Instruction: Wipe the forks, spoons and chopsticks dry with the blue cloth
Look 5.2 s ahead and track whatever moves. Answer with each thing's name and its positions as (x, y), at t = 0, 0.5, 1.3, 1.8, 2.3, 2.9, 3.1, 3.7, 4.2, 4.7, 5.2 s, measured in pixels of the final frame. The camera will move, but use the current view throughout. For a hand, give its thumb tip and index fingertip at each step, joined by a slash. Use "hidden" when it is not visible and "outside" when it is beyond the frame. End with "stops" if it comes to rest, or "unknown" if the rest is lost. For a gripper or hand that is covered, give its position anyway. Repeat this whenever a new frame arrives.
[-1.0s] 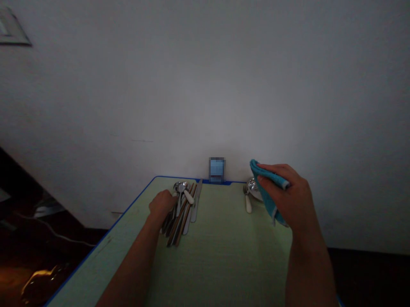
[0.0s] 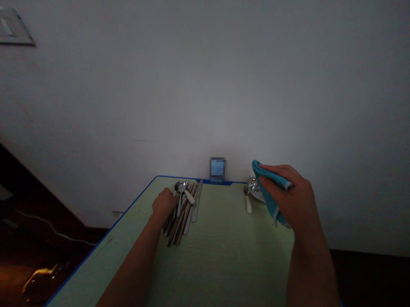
blue cloth: (271, 188) (271, 188) (271, 188) (270, 188) (265, 184) (258, 182) (252, 182) (240, 186) stops
white-handled fork: hidden (173, 188) (183, 180) (192, 176) (204, 177) (213, 178) (215, 178) (218, 178) stops
left hand: (175, 197)/(172, 197) (174, 194)/(170, 194) (181, 187)/(179, 186) (192, 185)/(192, 187) (205, 186)/(204, 190) (214, 187)/(213, 192) (216, 187)/(215, 191) (218, 189)/(217, 193) (219, 190)/(218, 191) (220, 190)/(219, 193) (220, 191)/(221, 194)
right hand: (263, 177)/(260, 167) (264, 177)/(260, 167) (264, 177)/(260, 168) (263, 177)/(259, 168) (259, 179)/(256, 169) (253, 182)/(247, 171) (248, 183)/(241, 172) (245, 188)/(231, 175) (246, 190)/(227, 174) stops

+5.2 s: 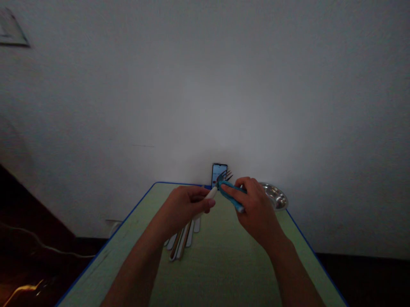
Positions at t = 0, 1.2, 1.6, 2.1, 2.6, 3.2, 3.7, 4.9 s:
blue cloth: (232, 195) (237, 193) (238, 192) (238, 193) (232, 196) (233, 195) (235, 193) (240, 192)
right hand: (241, 201)/(221, 184) (248, 200)/(229, 182) (249, 199)/(231, 180) (247, 199)/(230, 181) (239, 202)/(221, 186) (244, 202)/(224, 185) (246, 201)/(227, 183) (248, 197)/(232, 179)

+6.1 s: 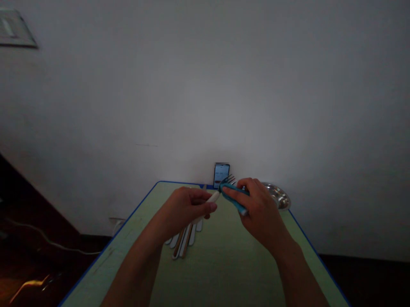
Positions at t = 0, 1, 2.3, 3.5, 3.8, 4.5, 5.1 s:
left hand: (216, 207)/(219, 206) (214, 209)/(216, 209) (214, 206)/(214, 207) (215, 209)/(217, 208) (215, 209)/(217, 209) (214, 210)/(217, 208) (213, 210)/(211, 211)
right hand: (243, 204)/(224, 188) (248, 202)/(229, 183) (241, 203)/(225, 188) (241, 204)/(223, 188) (246, 204)/(226, 186) (251, 202)/(229, 183) (251, 201)/(233, 181)

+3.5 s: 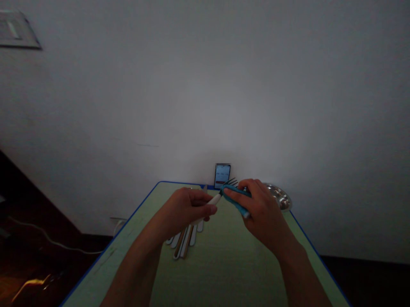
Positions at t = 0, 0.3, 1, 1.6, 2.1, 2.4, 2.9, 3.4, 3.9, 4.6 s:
blue cloth: (236, 199) (238, 198) (240, 195) (241, 194) (242, 194) (243, 194) (236, 196) (234, 198) (237, 197) (241, 195)
left hand: (216, 210)/(218, 209) (216, 210)/(218, 210) (215, 211)/(217, 209) (214, 210)/(212, 212) (213, 207)/(210, 209) (210, 205)/(208, 204) (215, 195)/(213, 206) (218, 198)/(218, 202) (216, 200)/(217, 197) (211, 200)/(213, 197)
right hand: (243, 205)/(224, 189) (247, 205)/(227, 187) (252, 203)/(230, 183) (252, 201)/(234, 181) (254, 201)/(235, 181) (255, 201)/(236, 181) (246, 203)/(226, 185) (243, 203)/(223, 187) (247, 204)/(227, 185) (247, 201)/(232, 183)

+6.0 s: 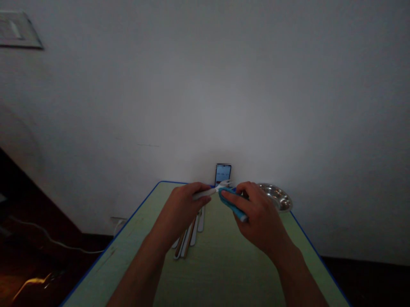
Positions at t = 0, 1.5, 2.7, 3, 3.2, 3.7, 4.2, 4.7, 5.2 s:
blue cloth: (233, 202) (238, 199) (241, 197) (242, 197) (238, 199) (234, 202) (235, 201) stops
left hand: (210, 196)/(213, 191) (205, 197)/(210, 192) (201, 198)/(206, 192) (202, 198)/(206, 192) (204, 196)/(208, 191) (207, 196)/(211, 190) (206, 197)/(210, 191) stops
right hand: (239, 208)/(222, 191) (243, 204)/(228, 188) (246, 202)/(233, 186) (245, 201)/(233, 186) (243, 204)/(228, 188) (239, 207)/(221, 191) (240, 207)/(222, 190) (243, 208)/(224, 191) (244, 206)/(225, 190)

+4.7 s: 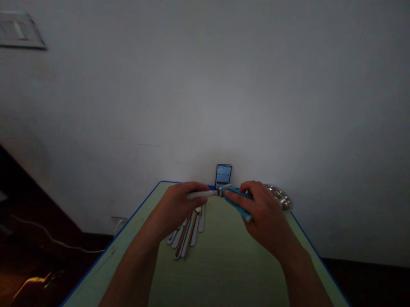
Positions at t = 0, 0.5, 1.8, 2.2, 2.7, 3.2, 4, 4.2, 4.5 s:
right hand: (244, 208)/(225, 191) (246, 207)/(226, 190) (248, 206)/(230, 189) (249, 205)/(234, 188) (242, 207)/(224, 191) (239, 208)/(221, 193) (243, 208)/(224, 191) (246, 207)/(225, 190) (249, 207)/(228, 190)

